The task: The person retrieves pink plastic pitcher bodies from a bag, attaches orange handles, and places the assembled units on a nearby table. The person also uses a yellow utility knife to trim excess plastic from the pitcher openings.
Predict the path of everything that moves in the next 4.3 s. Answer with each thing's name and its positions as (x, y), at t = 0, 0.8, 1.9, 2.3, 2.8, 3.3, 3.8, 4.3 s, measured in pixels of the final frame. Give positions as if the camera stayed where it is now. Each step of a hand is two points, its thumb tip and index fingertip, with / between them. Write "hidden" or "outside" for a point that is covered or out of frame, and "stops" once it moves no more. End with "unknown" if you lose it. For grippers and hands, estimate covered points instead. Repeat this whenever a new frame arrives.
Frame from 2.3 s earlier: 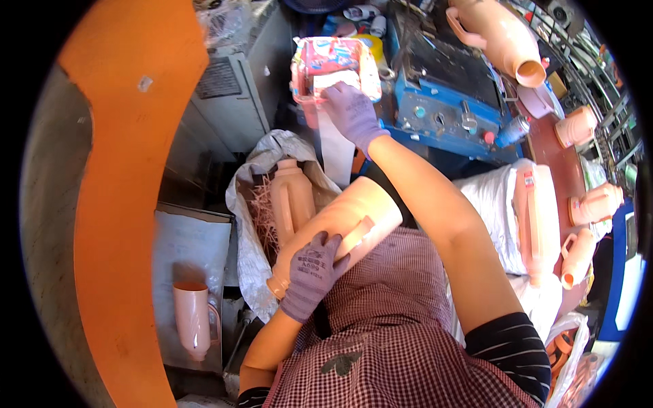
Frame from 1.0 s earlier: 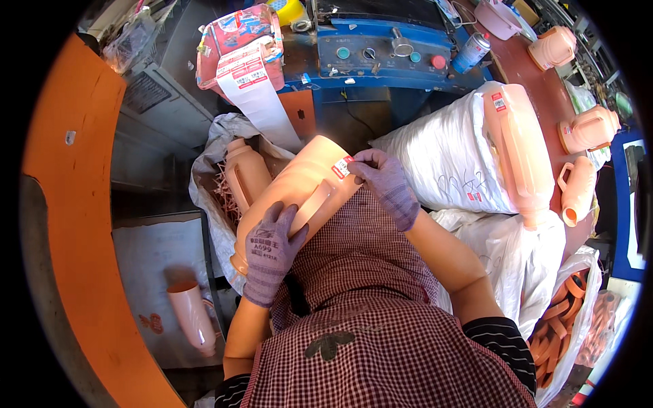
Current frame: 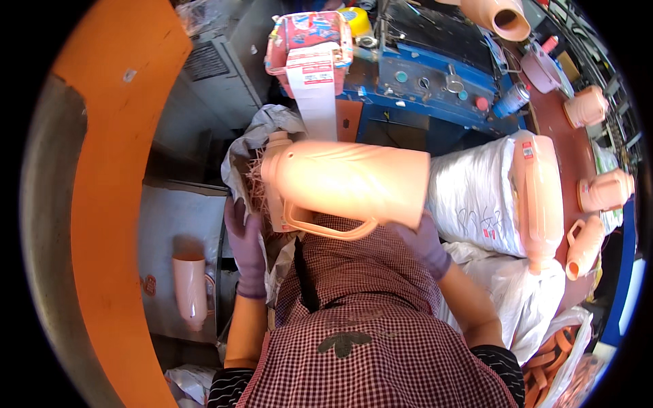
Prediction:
pink plastic pitcher body: (347, 184) (297, 203) (251, 171) (262, 181) (433, 50) (373, 219) (361, 231) (372, 224)
pink plastic pitcher body: (495, 15) (495, 15) outside outside (584, 144) (548, 17) outside outside
left hand: (274, 221)/(262, 196) (271, 205)/(276, 110) (220, 188)/(147, 156) (225, 197)/(151, 153) (393, 138)/(128, 1) (356, 238)/(324, 152) (352, 228)/(335, 157) (368, 214)/(356, 147)
right hand: (385, 229)/(385, 216) (376, 243)/(356, 218) (471, 31)/outside (489, 40)/(488, 17) (561, 243)/(575, 225) (523, 79)/(527, 50) (479, 19)/(478, 1) (467, 14)/outside

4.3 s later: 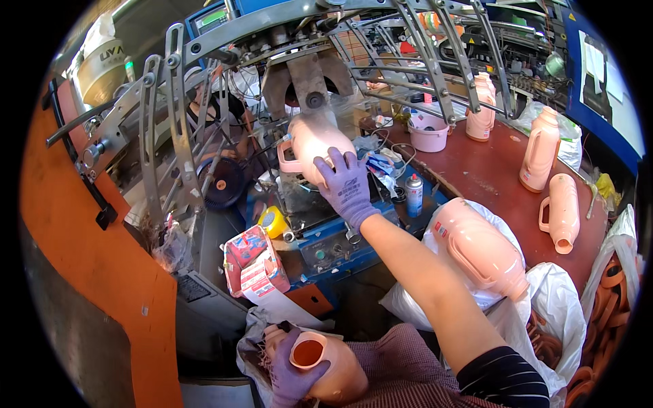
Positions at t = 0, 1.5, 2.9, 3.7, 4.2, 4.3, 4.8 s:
pink plastic pitcher body: (331, 369) (328, 372) (346, 351) (344, 360) (341, 357) (341, 355) (325, 352)
pink plastic pitcher body: (318, 146) (337, 162) (317, 198) (317, 198) (317, 198) (317, 198) (319, 156)
left hand: (324, 364)/(297, 330) (313, 372)/(286, 336) (369, 357)/(327, 320) (385, 370)/(357, 337) (380, 370)/(349, 334) (377, 366)/(348, 334) (335, 357)/(303, 329)
right hand: (324, 184)/(318, 161) (321, 199)/(321, 173) (430, 302)/(434, 296) (374, 369)/(361, 364) (375, 366)/(374, 364) (372, 363)/(370, 361) (329, 182)/(345, 141)

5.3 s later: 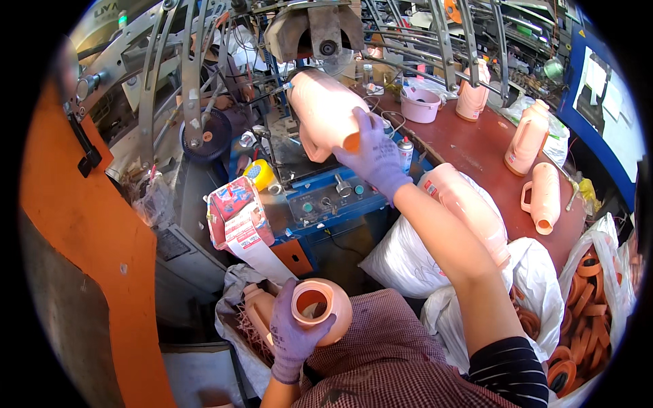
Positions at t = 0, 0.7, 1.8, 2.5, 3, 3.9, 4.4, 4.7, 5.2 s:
pink plastic pitcher body: (321, 310) (306, 314) (288, 310) (302, 195) (351, 113) (333, 105) (323, 97) stops
pink plastic pitcher body: (329, 112) (448, 199) (446, 285) (444, 299) (444, 300) (449, 298) stops
left hand: (332, 316)/(295, 284) (302, 316)/(266, 282) (263, 311)/(218, 278) (310, 252)/(208, 198) (383, 166)/(394, 117) (352, 150)/(360, 121) (338, 139)/(351, 113) stops
right hand: (339, 149)/(357, 110) (533, 195)/(525, 163) (490, 226)/(466, 208) (460, 253)/(452, 234) (466, 257)/(460, 237) (471, 257)/(465, 237) (467, 258)/(462, 237) (475, 263)/(471, 238) (469, 260)/(465, 237)

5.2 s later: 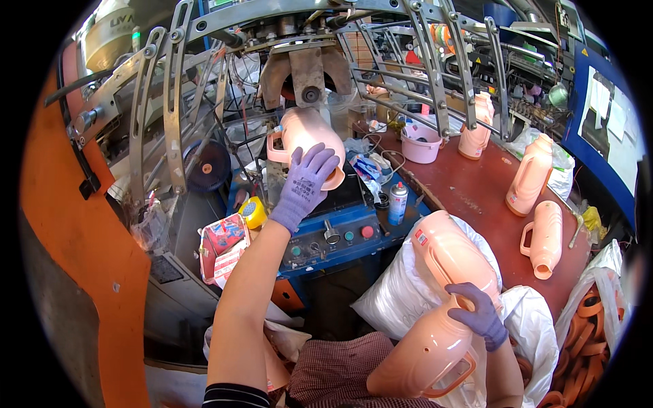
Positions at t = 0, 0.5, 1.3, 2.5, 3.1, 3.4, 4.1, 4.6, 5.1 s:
pink plastic pitcher body: (425, 353) (422, 349) (399, 359) (285, 339) (324, 338) (329, 346) (339, 353) (349, 350) (343, 350)
orange round pitcher base: hidden hidden hidden (387, 387) (374, 300) (393, 323) (414, 348) hidden hidden
left hand: (323, 184)/(336, 161) (322, 186)/(335, 161) (392, 312)/(401, 269) (249, 371)/(239, 355) (288, 377)/(274, 359) (283, 368)/(271, 353) (253, 339)/(255, 319) (302, 324)/(289, 288) (338, 357)/(320, 311)
right hand: (451, 315)/(450, 291) (445, 311)/(445, 288) (473, 310)/(480, 290) (400, 388)/(395, 374) (379, 331)/(382, 296) (393, 367)/(402, 325) (418, 340)/(414, 336) (499, 336)/(505, 332) (562, 301)/(566, 300)

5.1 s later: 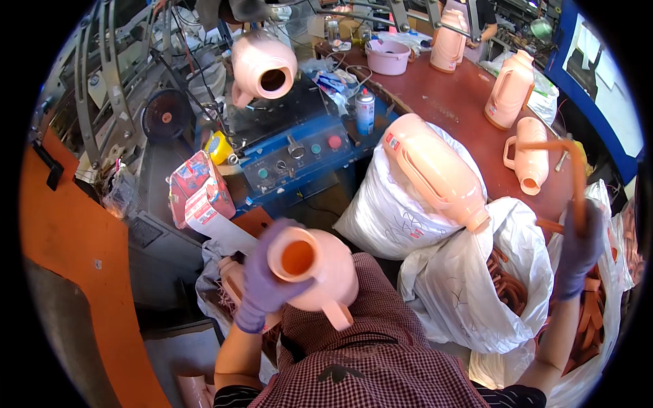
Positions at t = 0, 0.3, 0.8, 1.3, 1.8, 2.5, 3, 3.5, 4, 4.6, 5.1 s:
pink plastic pitcher body: (316, 268) (310, 287) (293, 290) (304, 287) (306, 289) (349, 298) (320, 252) (551, 121) (486, 87) (453, 74) (453, 74)
pink plastic pitcher body: (436, 171) (436, 171) (436, 171) (436, 171) (436, 171) (436, 171) (436, 171) (438, 173) (441, 163) (327, 240) (309, 289)
orange round pitcher base: hidden hidden hidden hidden hidden hidden hidden (497, 141) (471, 129) (447, 92) (447, 92)
orange U-shaped handle: (573, 173) (303, 269) (314, 173) (292, 203) (293, 202) (320, 198) (219, 149) (526, 96) (472, 67) hidden hidden
left hand: (312, 278)/(285, 227) (321, 300)/(297, 251) (278, 318)/(248, 254) (319, 325)/(306, 264) (321, 331)/(309, 266) (304, 263)/(315, 253) (204, 249)/(242, 254) (417, 203)/(429, 172) (407, 186)/(406, 177) (302, 269)/(303, 263) (269, 285)/(259, 232)
right hand: (557, 216)/(561, 216) (349, 294)/(345, 266) (336, 216)/(326, 228) (323, 238)/(313, 236) (330, 230)/(315, 241) (371, 237)/(370, 246) (359, 311)/(355, 276) (547, 167)/(547, 169) (492, 115)/(501, 111) (380, 199)/(368, 162) (338, 263)/(335, 244)

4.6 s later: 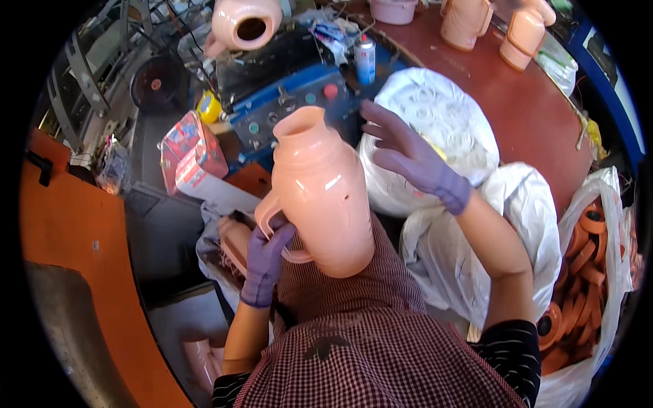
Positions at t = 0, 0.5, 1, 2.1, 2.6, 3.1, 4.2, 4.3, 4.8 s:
pink plastic pitcher body: (321, 196) (301, 249) (304, 212) (285, 233) (313, 253) (299, 225) (307, 255) (294, 253) (291, 258)
orange round pitcher base: (547, 325) (547, 325) (542, 332) (369, 270) (303, 211) (368, 175) (374, 264) (364, 263) hidden
orange U-shaped handle: hidden hidden hidden hidden hidden hidden (521, 199) (567, 174) (282, 185)
left hand: (293, 229)/(294, 221) (256, 248)/(246, 189) (213, 187)/(229, 182) (256, 281)/(236, 263) (260, 284)/(259, 272) (217, 255)/(212, 245) (245, 253)/(215, 195) (249, 256)/(214, 198) (285, 273)/(240, 215)
right hand: (377, 153)/(366, 110) (330, 224)/(326, 202) (550, 324)/(558, 323) (397, 258)/(396, 252) (347, 253)/(339, 200) (381, 198)/(378, 184) (527, 214)/(532, 203) (561, 196)/(568, 187) (331, 219)/(332, 147)

